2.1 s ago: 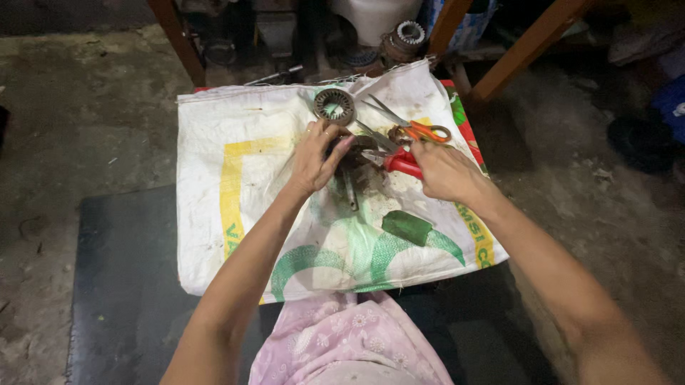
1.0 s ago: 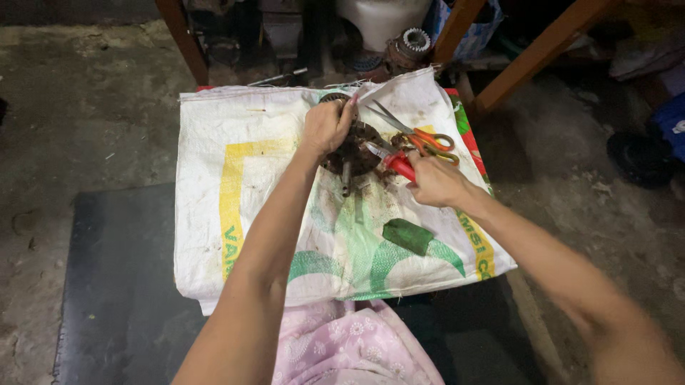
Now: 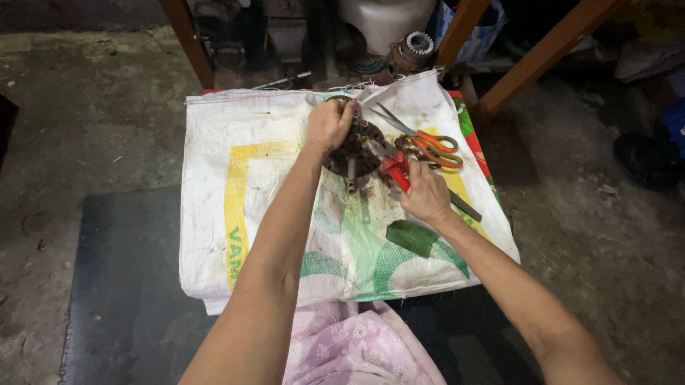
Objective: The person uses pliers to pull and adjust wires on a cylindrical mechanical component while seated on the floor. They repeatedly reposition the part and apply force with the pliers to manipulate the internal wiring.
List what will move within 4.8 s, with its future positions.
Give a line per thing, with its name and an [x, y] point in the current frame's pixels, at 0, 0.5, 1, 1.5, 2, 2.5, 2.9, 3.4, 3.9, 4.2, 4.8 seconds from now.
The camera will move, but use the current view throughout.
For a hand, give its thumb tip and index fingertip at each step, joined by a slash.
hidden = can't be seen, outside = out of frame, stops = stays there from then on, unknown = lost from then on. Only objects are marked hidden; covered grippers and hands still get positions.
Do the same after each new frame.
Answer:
red-handled cutting pliers: [395, 169] [394, 167] [395, 165] [399, 169] [394, 186] [414, 176] [412, 166] [411, 147] [406, 148] [404, 147] [417, 150]
left hand: [353, 101]/[347, 114] [353, 99]/[344, 117] [356, 99]/[346, 114] [357, 104]/[351, 119] [357, 108]/[351, 122] [359, 114]/[352, 126] [351, 107]/[346, 124] [354, 106]/[347, 120] [353, 107]/[347, 121] [356, 106]/[351, 120] [374, 112]/[364, 126]
right hand: [407, 190]/[413, 161] [403, 187]/[412, 160] [403, 186]/[411, 157] [410, 189]/[419, 163] [402, 215]/[395, 205] [418, 200]/[420, 196] [435, 188]/[435, 177] [432, 157]/[436, 143] [427, 157]/[432, 142] [423, 159]/[428, 138] [430, 160]/[442, 150]

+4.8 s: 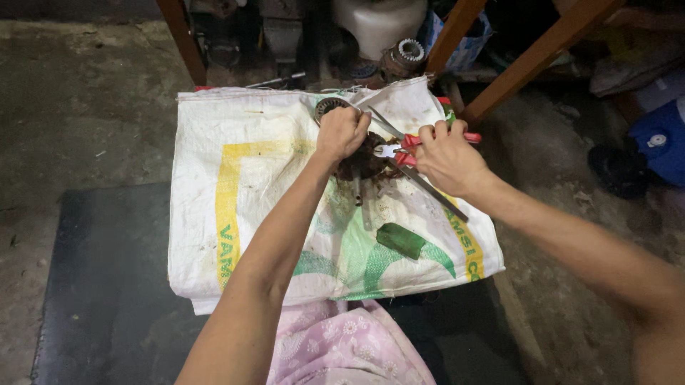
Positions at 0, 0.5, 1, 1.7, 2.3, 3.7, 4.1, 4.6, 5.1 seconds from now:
red-handled cutting pliers: [411, 151] [411, 156] [411, 155] [407, 151] [409, 151] [400, 190] [400, 190] [414, 183] [408, 139]
left hand: [369, 113]/[359, 127] [348, 108]/[354, 117] [340, 145]/[340, 131] [349, 134]/[348, 133] [355, 138]/[355, 133] [362, 91]/[379, 112] [339, 146]/[344, 134] [340, 162]/[342, 133] [342, 176]/[363, 139]
right hand: [424, 161]/[435, 151] [427, 165]/[433, 157] [428, 167]/[432, 164] [423, 163]/[429, 147] [425, 160]/[431, 145] [415, 204]/[416, 197] [414, 204]/[416, 199] [428, 208]/[427, 193] [398, 163]/[404, 148]

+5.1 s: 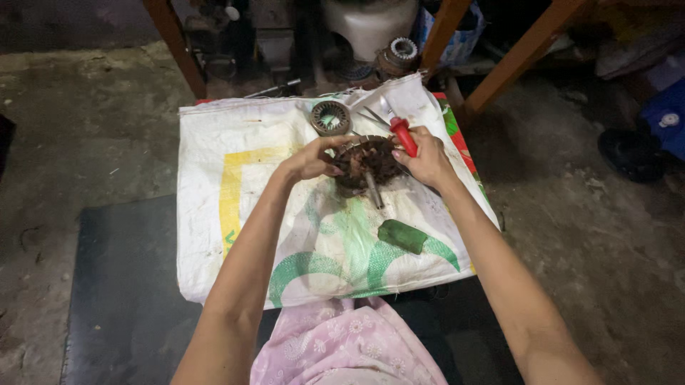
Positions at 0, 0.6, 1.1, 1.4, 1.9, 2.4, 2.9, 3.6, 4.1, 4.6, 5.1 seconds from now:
red-handled cutting pliers: [402, 133] [402, 139] [405, 150] [405, 148] [401, 147] [405, 145] [412, 159] [407, 159] [405, 159] [402, 157] [401, 152]
left hand: [340, 174]/[359, 136] [335, 165]/[339, 151] [342, 183]/[340, 169] [334, 171]/[340, 154] [342, 160]/[338, 153] [342, 162]/[339, 159] stops
right hand: [394, 156]/[399, 142] [395, 170]/[405, 148] [397, 177]/[404, 152] [397, 175]/[401, 154] [394, 173]/[401, 148] [402, 169]/[410, 149] [436, 172]/[432, 168] [423, 172]/[428, 156] [421, 175]/[427, 158] [417, 173]/[423, 153] [420, 167]/[424, 154]

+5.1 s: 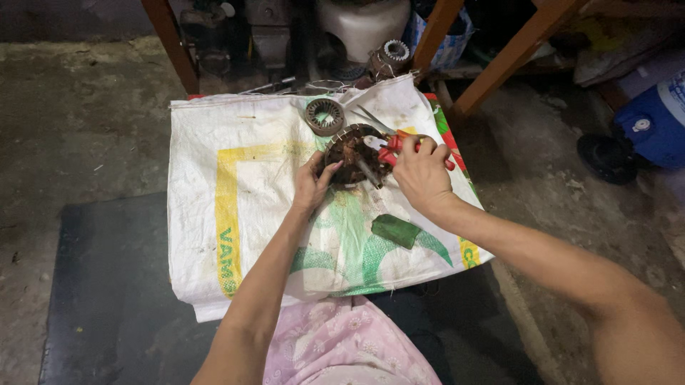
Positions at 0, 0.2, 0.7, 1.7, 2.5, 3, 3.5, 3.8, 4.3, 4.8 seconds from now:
red-handled cutting pliers: [395, 152] [394, 157] [400, 167] [395, 180] [398, 160] [400, 159] [403, 161] [400, 157] [400, 164] [410, 157]
right hand: [413, 166]/[417, 154] [409, 178]/[414, 168] [410, 197]/[405, 192] [404, 205]/[404, 192] [415, 163]/[420, 167] [422, 161]/[414, 158] [435, 170]/[413, 156] [432, 164]/[413, 154] [429, 170]/[407, 157] [437, 168]/[424, 158]

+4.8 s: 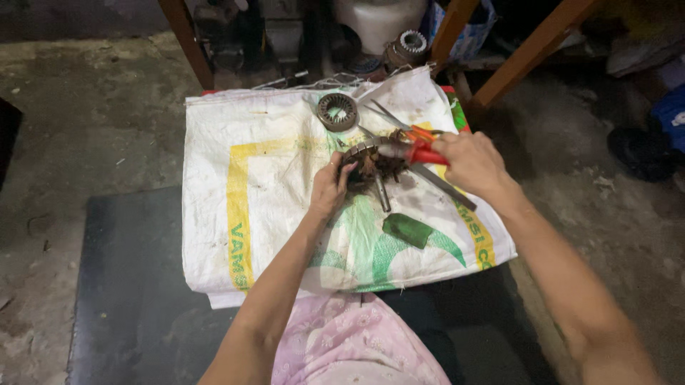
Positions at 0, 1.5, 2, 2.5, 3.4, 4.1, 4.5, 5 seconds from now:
red-handled cutting pliers: [424, 154] [415, 145] [429, 156] [412, 108] [347, 98] [383, 150] [383, 162] [387, 170]
wire-wound motor stator with shaft: [374, 160] [373, 159] [376, 162] [372, 146] [356, 166] [360, 170] stops
left hand: [349, 164]/[343, 160] [352, 163]/[347, 158] [361, 164]/[356, 154] [356, 151]/[351, 141] [340, 164]/[345, 148] [358, 201]/[345, 182] [351, 182]/[354, 179] [334, 167]/[339, 152]
right hand: [452, 166]/[438, 155] [432, 155]/[437, 139] [452, 166]/[454, 163] [414, 136]/[419, 122] [364, 127]/[363, 114] [392, 171]/[389, 156] [391, 181]/[388, 172] [380, 193]/[380, 186]

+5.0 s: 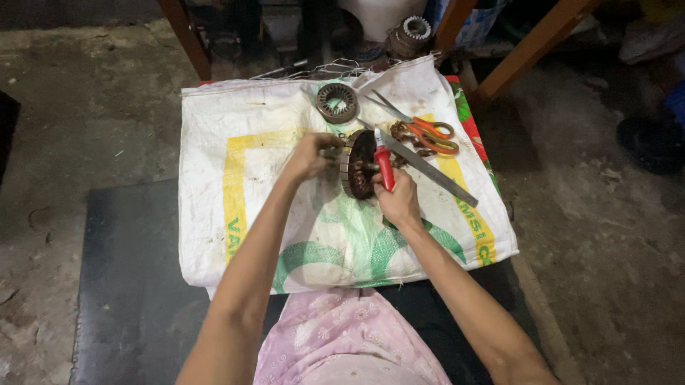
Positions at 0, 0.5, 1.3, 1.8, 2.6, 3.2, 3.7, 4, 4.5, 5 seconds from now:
red-handled cutting pliers: [384, 164] [397, 169] [405, 164] [398, 162] [400, 158] [396, 162] [395, 162] [395, 166] [399, 167] [403, 162]
left hand: [330, 160]/[336, 145] [361, 185]/[340, 158] [348, 175]/[337, 146] [345, 170]/[336, 143] stops
right hand: [377, 186]/[377, 179] [397, 192]/[396, 180] [421, 187]/[418, 164] [413, 181]/[410, 159] [418, 180]/[414, 149] [408, 182]/[410, 159] [409, 178]/[410, 164] [410, 183]/[408, 172] [415, 186]/[406, 163] [425, 187]/[417, 162]

